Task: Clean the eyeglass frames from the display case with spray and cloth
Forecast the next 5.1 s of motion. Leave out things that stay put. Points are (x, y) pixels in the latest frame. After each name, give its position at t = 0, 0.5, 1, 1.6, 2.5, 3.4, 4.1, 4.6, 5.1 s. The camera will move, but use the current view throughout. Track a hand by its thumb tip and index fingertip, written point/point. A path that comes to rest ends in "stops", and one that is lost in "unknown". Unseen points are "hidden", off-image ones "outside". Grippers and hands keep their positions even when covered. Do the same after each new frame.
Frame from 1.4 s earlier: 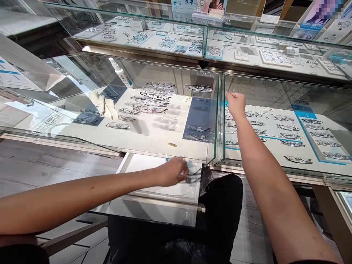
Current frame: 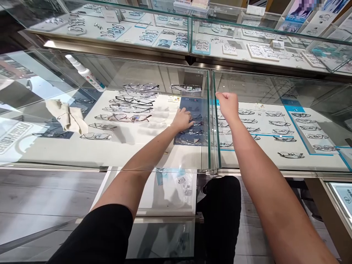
black-rimmed eyeglasses: (186, 88) (186, 88) (186, 88) (186, 88) (193, 87) (177, 203) (191, 112) (193, 106) (192, 107)
left hand: (194, 122)/(191, 122) (196, 119)/(192, 117) (195, 116)/(193, 116) (206, 182)/(190, 192) (189, 92)/(189, 93) (173, 214)/(173, 203) (194, 119)/(190, 110) (199, 110)/(194, 106) (201, 112)/(196, 106)

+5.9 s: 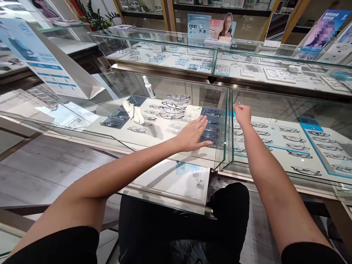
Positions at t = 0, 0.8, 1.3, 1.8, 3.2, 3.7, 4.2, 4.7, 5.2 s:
bunch of thin metal eyeglasses: (167, 114) (167, 114) (171, 115) (174, 114) (172, 138) (173, 135) (171, 132) (173, 133) (170, 134)
left hand: (214, 143)/(209, 125) (188, 135)/(185, 141) (169, 118)/(167, 116) (169, 119)/(168, 118) (168, 138)/(166, 142) (169, 137)/(168, 139) (168, 134)/(167, 131) (174, 137)/(173, 131) (169, 162)/(169, 159)

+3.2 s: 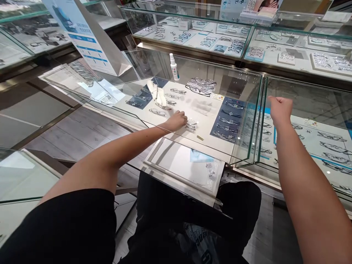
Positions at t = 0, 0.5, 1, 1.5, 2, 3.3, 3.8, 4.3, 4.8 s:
bunch of black-framed eyeglasses: (199, 89) (199, 89) (199, 89) (199, 89) (199, 89) (187, 85) (136, 148) (181, 134) (187, 109)
left hand: (186, 124)/(183, 128) (186, 123)/(185, 124) (185, 120)/(184, 117) (191, 123)/(190, 118) (185, 147)/(184, 145) (144, 91)/(126, 88) (144, 91)/(127, 88) unknown
right hand: (268, 98)/(275, 105) (269, 98)/(278, 106) (269, 98)/(278, 107) (269, 98)/(278, 106) (271, 99)/(278, 106) (200, 92)/(198, 89) (169, 154)/(172, 153) (192, 138)/(193, 137) (196, 112)/(195, 112)

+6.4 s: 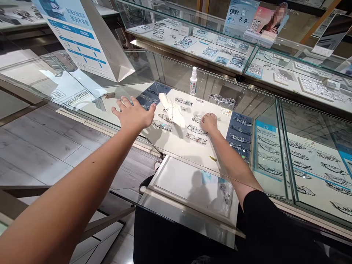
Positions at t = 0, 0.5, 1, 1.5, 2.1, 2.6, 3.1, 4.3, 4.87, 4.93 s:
dark wire-framed eyeglasses: (222, 100) (222, 100) (222, 100) (222, 100) (222, 100) (219, 98) (198, 120) (206, 120) (205, 111) (204, 111)
right hand: (203, 120)/(202, 122) (204, 118)/(202, 119) (195, 123)/(193, 123) (174, 162)/(176, 168) (216, 125)/(209, 129) (224, 105)/(220, 104) (207, 136)/(201, 124) (201, 130)/(207, 122) (202, 114)/(207, 111) (202, 114)/(207, 112)

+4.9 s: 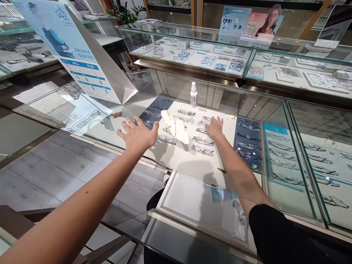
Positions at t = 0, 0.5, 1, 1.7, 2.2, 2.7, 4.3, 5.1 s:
white glass-fronted drawer with blue cloth and small packets: (206, 206) (206, 206) (206, 206) (207, 209) (205, 195) (206, 182) hidden hidden

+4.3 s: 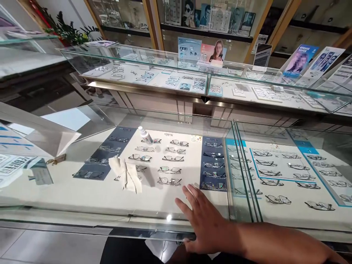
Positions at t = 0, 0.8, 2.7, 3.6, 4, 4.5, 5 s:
empty white glass-fronted drawer: hidden hidden (101, 208) (74, 247) (64, 261) outside outside
right hand: (180, 253)/(175, 201) (186, 237)/(180, 196) (188, 229)/(187, 197) (186, 231)/(186, 196) (185, 234)/(185, 198) (188, 178)/(189, 171) (197, 169)/(196, 166)

